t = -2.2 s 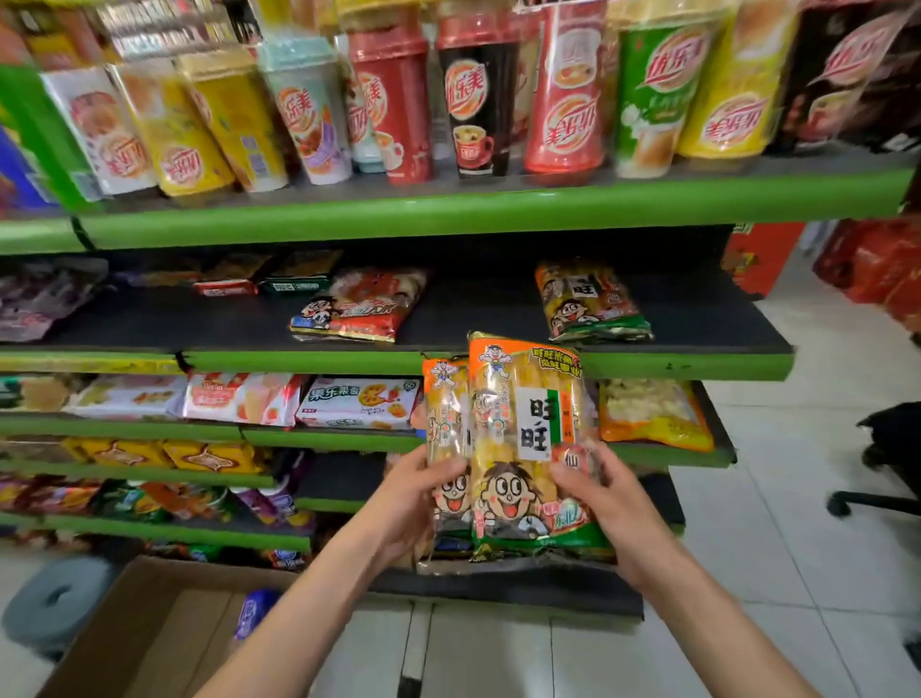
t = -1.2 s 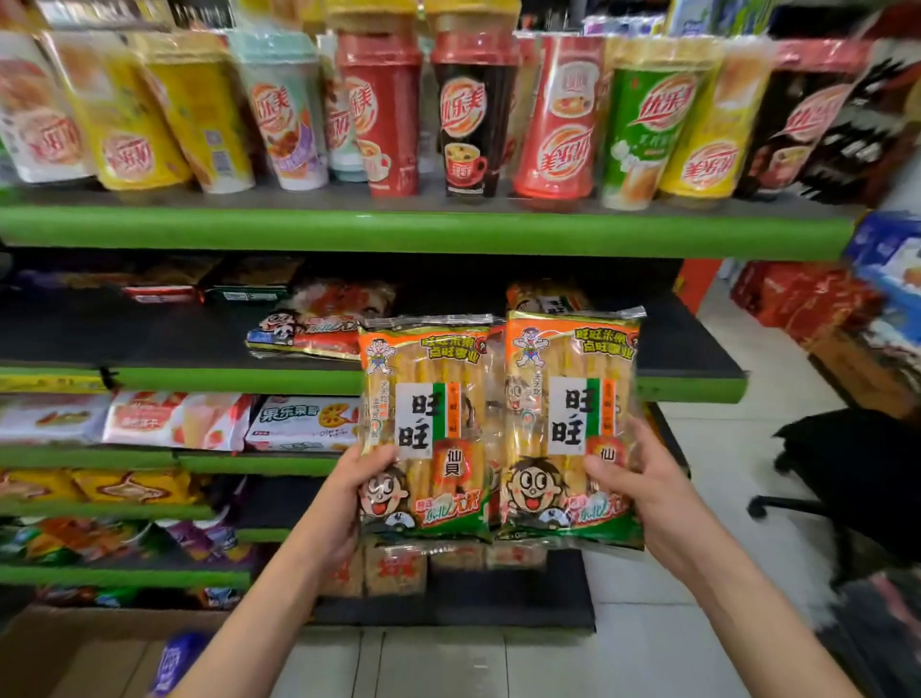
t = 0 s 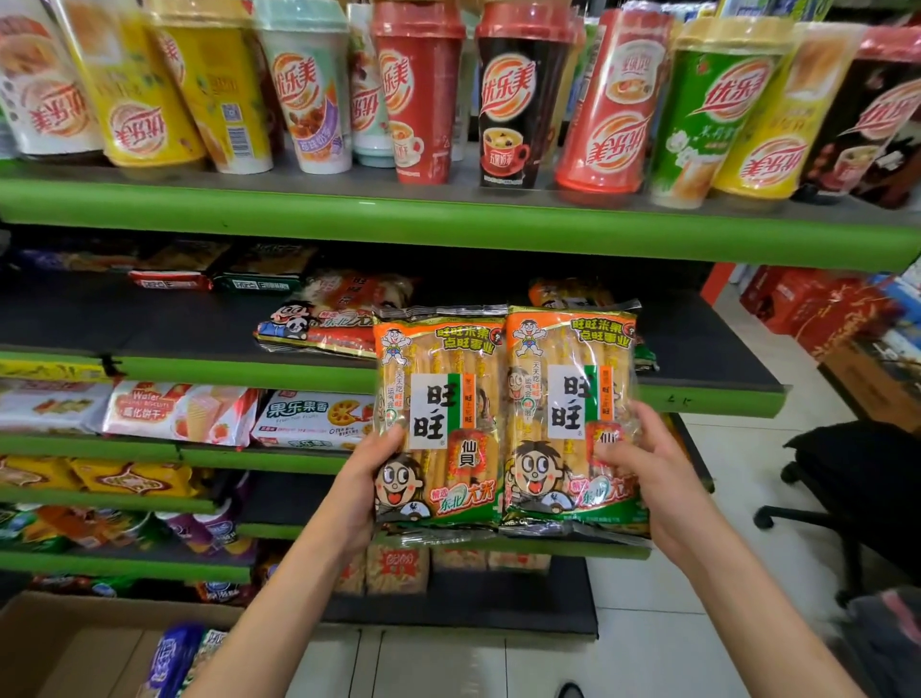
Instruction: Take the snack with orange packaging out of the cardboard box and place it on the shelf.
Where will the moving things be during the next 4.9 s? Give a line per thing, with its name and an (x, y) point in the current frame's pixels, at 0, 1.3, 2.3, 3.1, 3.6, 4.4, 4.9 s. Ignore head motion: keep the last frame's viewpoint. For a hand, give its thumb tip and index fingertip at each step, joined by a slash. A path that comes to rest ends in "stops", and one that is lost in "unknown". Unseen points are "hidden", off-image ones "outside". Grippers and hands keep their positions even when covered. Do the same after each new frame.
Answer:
orange and green rice cracker pack: (571, 420) (563, 441) (564, 453) (724, 329) (712, 325) stops
orange and green rice cracker pack: (439, 422) (433, 446) (442, 450) (437, 430) (490, 418) (494, 412) (492, 403)
red snow rice cracker pack: hidden hidden hidden (529, 414) (571, 404) (578, 394) (577, 394)
left hand: (408, 430)/(423, 428) (413, 471)/(420, 440) (414, 438)/(435, 437) (403, 414)/(428, 411) (463, 406)/(480, 407) (466, 398)/(484, 398) (464, 385)/(483, 389)
right hand: (588, 451)/(602, 403) (591, 469)/(587, 413) (605, 454)/(607, 424) (741, 343)/(746, 325) (665, 344)/(666, 323) (605, 352)/(594, 326) (661, 341)/(644, 323)

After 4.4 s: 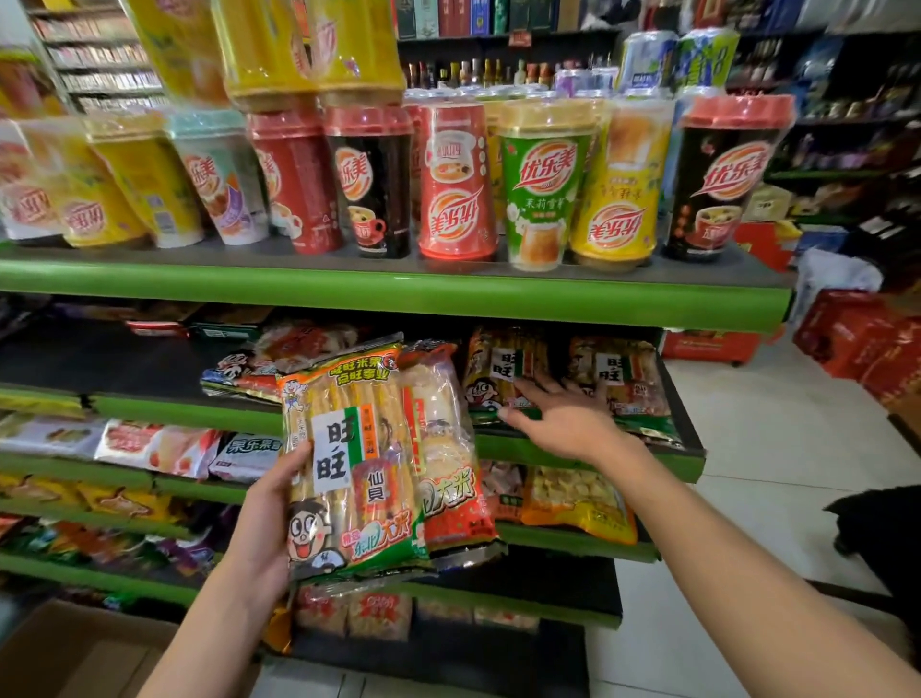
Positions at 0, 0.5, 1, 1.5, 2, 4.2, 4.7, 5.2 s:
orange and green rice cracker pack: (350, 463) (350, 455) (371, 439) (447, 429) (479, 432) hidden hidden (513, 474)
red snow rice cracker pack: (443, 449) (438, 449) (451, 409) (343, 439) (381, 451) hidden (417, 431) (406, 435)
left hand: (318, 449)/(344, 449) (319, 437)/(345, 441) (347, 418)/(376, 424) (344, 440)/(347, 413) (365, 484)/(360, 411) unknown
right hand: (499, 405)/(513, 377) (560, 395)/(566, 375) (375, 458)/(393, 431) (456, 455)/(466, 432) (488, 457)/(489, 437) unknown

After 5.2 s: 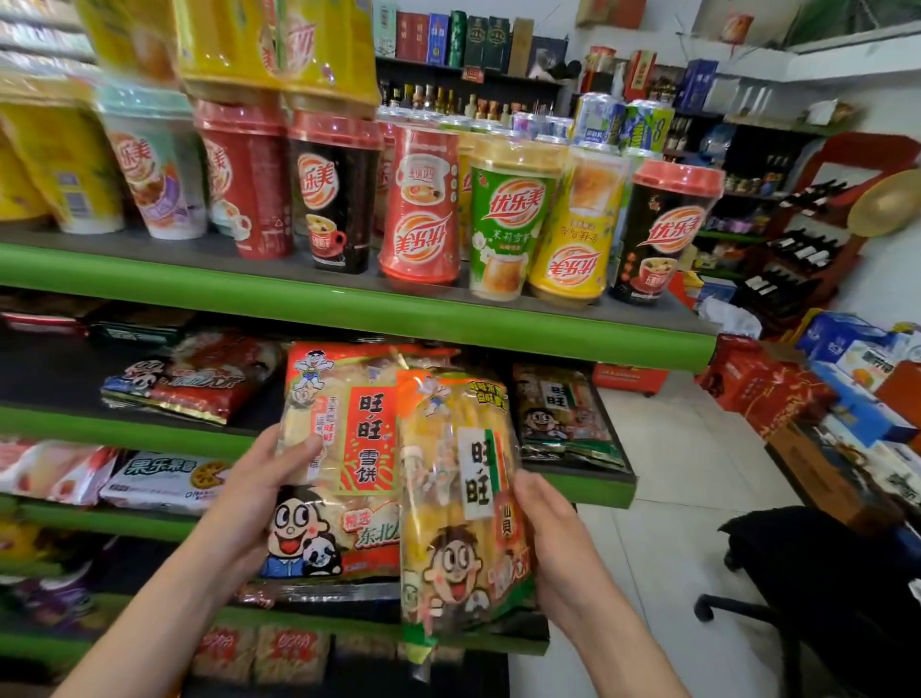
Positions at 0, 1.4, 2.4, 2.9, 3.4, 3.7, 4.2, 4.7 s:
orange and green rice cracker pack: (463, 504) (385, 585) (379, 525) (361, 518) (376, 507) (410, 512) (517, 395) (514, 401)
red snow rice cracker pack: (353, 461) (388, 435) (365, 383) (357, 375) (367, 367) (339, 415) (326, 469) (318, 471)
left hand: (326, 443)/(328, 426) (361, 455)/(351, 443) (333, 458)/(320, 433) (318, 461)/(309, 430) (323, 442)/(316, 424) (338, 446)/(322, 426) (279, 444)/(264, 419) (272, 448)/(266, 423)
right hand: (506, 473)/(482, 489) (449, 502)/(421, 487) (407, 446)/(434, 419) (394, 502)/(422, 417) (420, 488)/(419, 472) (450, 473)/(455, 443) (534, 358)/(536, 365) (465, 368)/(481, 349)

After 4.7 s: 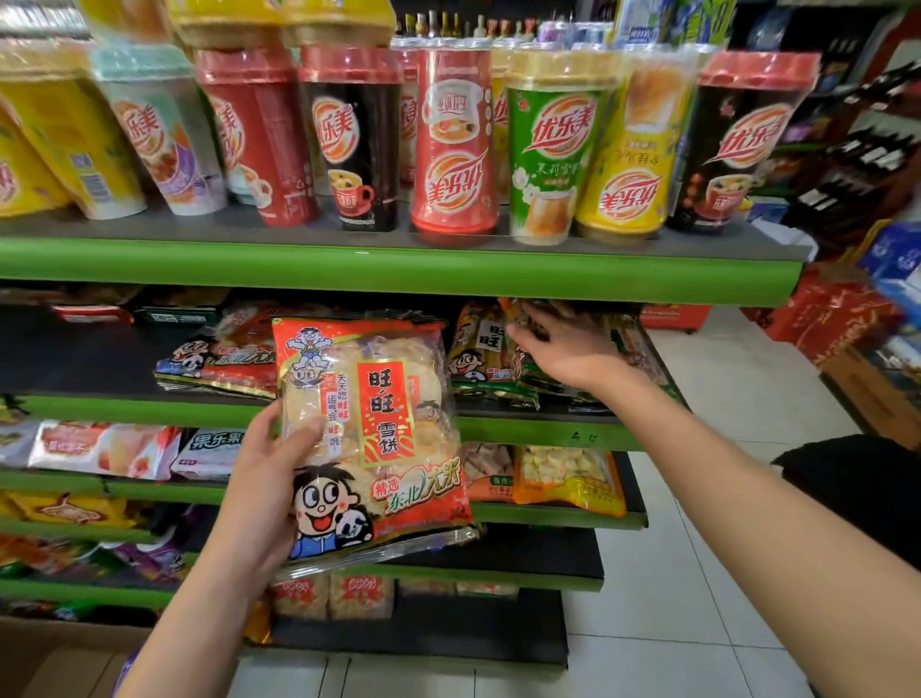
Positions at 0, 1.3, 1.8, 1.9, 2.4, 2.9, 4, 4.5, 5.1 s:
red snow rice cracker pack: (371, 439) (350, 438) (327, 478) (318, 478) (283, 456) (294, 458) (312, 481) (313, 495) (316, 509)
left hand: (324, 420)/(314, 396) (311, 448)/(306, 405) (270, 462)/(281, 435) (255, 458)/(273, 433) (214, 445)/(216, 420) (221, 442)/(231, 410) (244, 459)/(240, 436) (232, 457)/(261, 448) (205, 403)/(220, 410)
right hand: (508, 323)/(521, 301) (382, 469)/(402, 418) (390, 446)/(382, 441) (386, 444)/(374, 438) (379, 442)/(357, 427) (379, 454)/(369, 433) (342, 500)/(355, 455) (350, 505)/(345, 466) (351, 521)/(350, 477)

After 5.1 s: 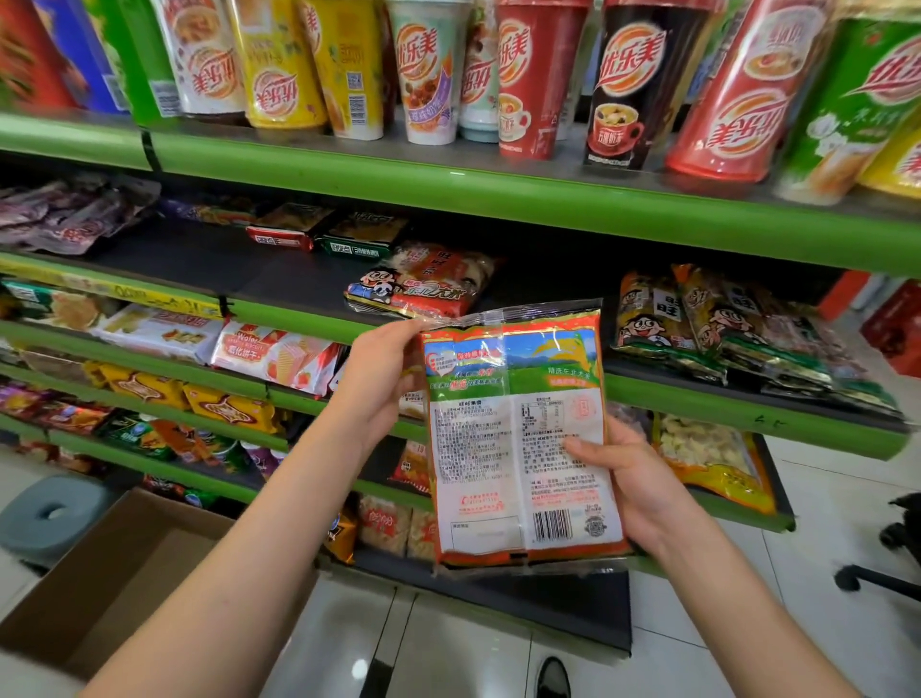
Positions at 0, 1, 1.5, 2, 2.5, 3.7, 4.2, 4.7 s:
red snow rice cracker pack: (521, 436) (508, 423) (513, 427) (498, 401) (528, 369) (546, 296) (548, 299) (556, 303)
left hand: (427, 322)/(441, 330) (415, 298)/(427, 320) (417, 300)/(432, 322) (456, 339)/(476, 342) (564, 434)/(564, 370) (460, 290)/(455, 276) (456, 307)/(451, 286) (449, 310)/(445, 291)
right hand: (559, 453)/(545, 415) (549, 440)/(536, 405) (553, 440)/(540, 406) (533, 394)/(547, 371) (555, 384)/(522, 370) (512, 307)/(521, 287) (513, 303)/(525, 281) (500, 310)/(507, 284)

